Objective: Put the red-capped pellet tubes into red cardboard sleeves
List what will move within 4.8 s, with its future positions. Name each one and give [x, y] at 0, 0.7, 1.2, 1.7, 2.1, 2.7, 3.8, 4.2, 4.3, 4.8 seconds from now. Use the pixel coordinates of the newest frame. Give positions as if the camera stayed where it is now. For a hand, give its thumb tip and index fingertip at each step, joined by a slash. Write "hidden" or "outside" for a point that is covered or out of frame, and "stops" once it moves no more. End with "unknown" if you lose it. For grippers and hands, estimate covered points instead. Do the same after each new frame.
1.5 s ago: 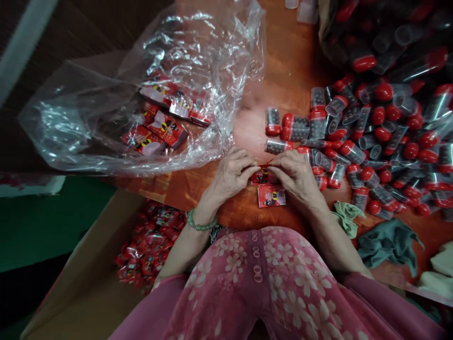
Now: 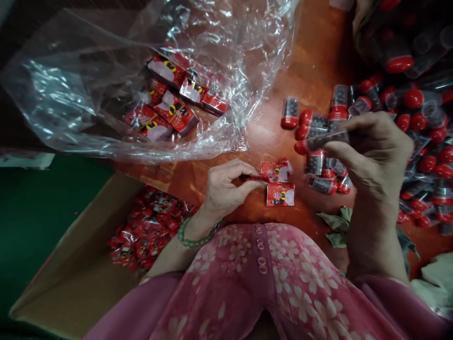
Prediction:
red-capped pellet tube: [322, 142] [295, 178] [281, 181] [274, 186] [289, 182] [280, 169] [272, 167] [278, 167] [275, 168] [270, 169]
red printed sleeve: [253, 178] [258, 184] [256, 188] [258, 190] [269, 187] [253, 154] [245, 147] [258, 150] [255, 154] [260, 162]
left hand: [266, 180]/[259, 181] [272, 190]/[262, 187] [270, 194]/[271, 189] [265, 188]/[265, 187] [276, 190]/[280, 183] [272, 167]/[268, 168] [270, 156]/[267, 151] [283, 162]/[282, 157] [284, 162]/[281, 161] [274, 168]/[272, 166]
right hand: [308, 154]/[306, 143] [300, 182]/[302, 173] [284, 183]/[285, 176] [275, 183]/[277, 181] [285, 185]/[288, 183] [287, 173]/[283, 167] [270, 172]/[272, 168] [277, 170]/[271, 169] [268, 175]/[271, 167] [265, 184]/[271, 167]

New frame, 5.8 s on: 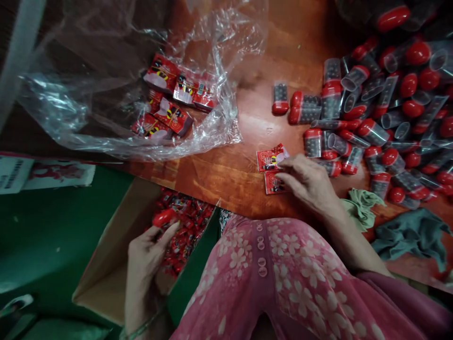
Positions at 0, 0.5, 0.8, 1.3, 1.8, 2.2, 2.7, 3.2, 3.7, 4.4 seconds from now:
red-capped pellet tube: [280, 98] [280, 98] [280, 98] [278, 96] [281, 91] [307, 134] [283, 151] [306, 147] [292, 160] [296, 162]
red printed sleeve: [272, 158] [269, 161] [274, 157] [266, 155] [262, 156] [264, 154] [263, 154] [253, 157] [258, 169] [265, 171]
right hand: [275, 177]/[273, 171] [275, 154]/[277, 152] [272, 151]/[275, 157] [276, 108]/[279, 105] [273, 100]/[273, 75] [296, 137]/[309, 129] [275, 156]/[280, 156] [299, 152]/[306, 141] [289, 167]/[292, 157] [295, 170]/[296, 161]

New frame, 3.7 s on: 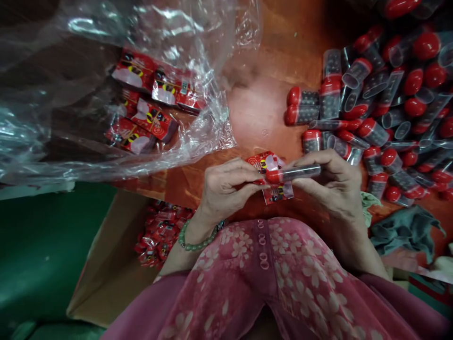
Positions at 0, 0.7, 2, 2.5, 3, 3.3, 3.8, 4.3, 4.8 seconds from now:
red-capped pellet tube: [293, 173] [297, 174] [284, 169] [286, 166] [284, 166] [284, 168] [278, 165] [273, 169] [269, 174]
red printed sleeve: [256, 180] [263, 180] [262, 174] [265, 171] [267, 172] [264, 173] [259, 171] [261, 171] [263, 174]
left hand: [269, 184]/[268, 184] [277, 189]/[275, 182] [274, 175]/[274, 178] [280, 178]/[272, 185] [289, 176]/[280, 184] [286, 180]/[279, 189] [281, 179]/[273, 172] [283, 178]/[274, 186] [275, 175]/[277, 190]
right hand: [291, 181]/[293, 169] [296, 182]/[297, 173] [275, 176]/[277, 172] [277, 175]/[279, 171] [288, 161]/[286, 160] [288, 167]/[287, 159] [282, 165]/[283, 159] [278, 166]/[274, 162] [261, 191]/[261, 164]

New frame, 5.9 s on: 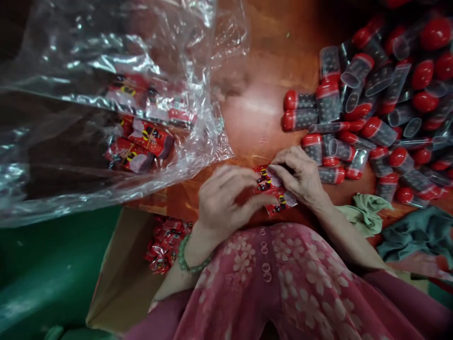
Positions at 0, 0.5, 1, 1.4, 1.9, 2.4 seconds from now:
red-capped pellet tube: [312, 148] [312, 148] [306, 148] [318, 154] [298, 167] [297, 172]
left hand: [258, 204]/[243, 191] [267, 170]/[259, 177] [268, 170]/[268, 174] [263, 165]/[251, 183] [267, 177]/[271, 179] [272, 187]/[275, 189]
right hand: [269, 165]/[269, 170] [291, 166]/[290, 162] [300, 155]/[307, 137] [308, 165]/[312, 152] [270, 176]/[273, 176] [266, 186]/[276, 171]

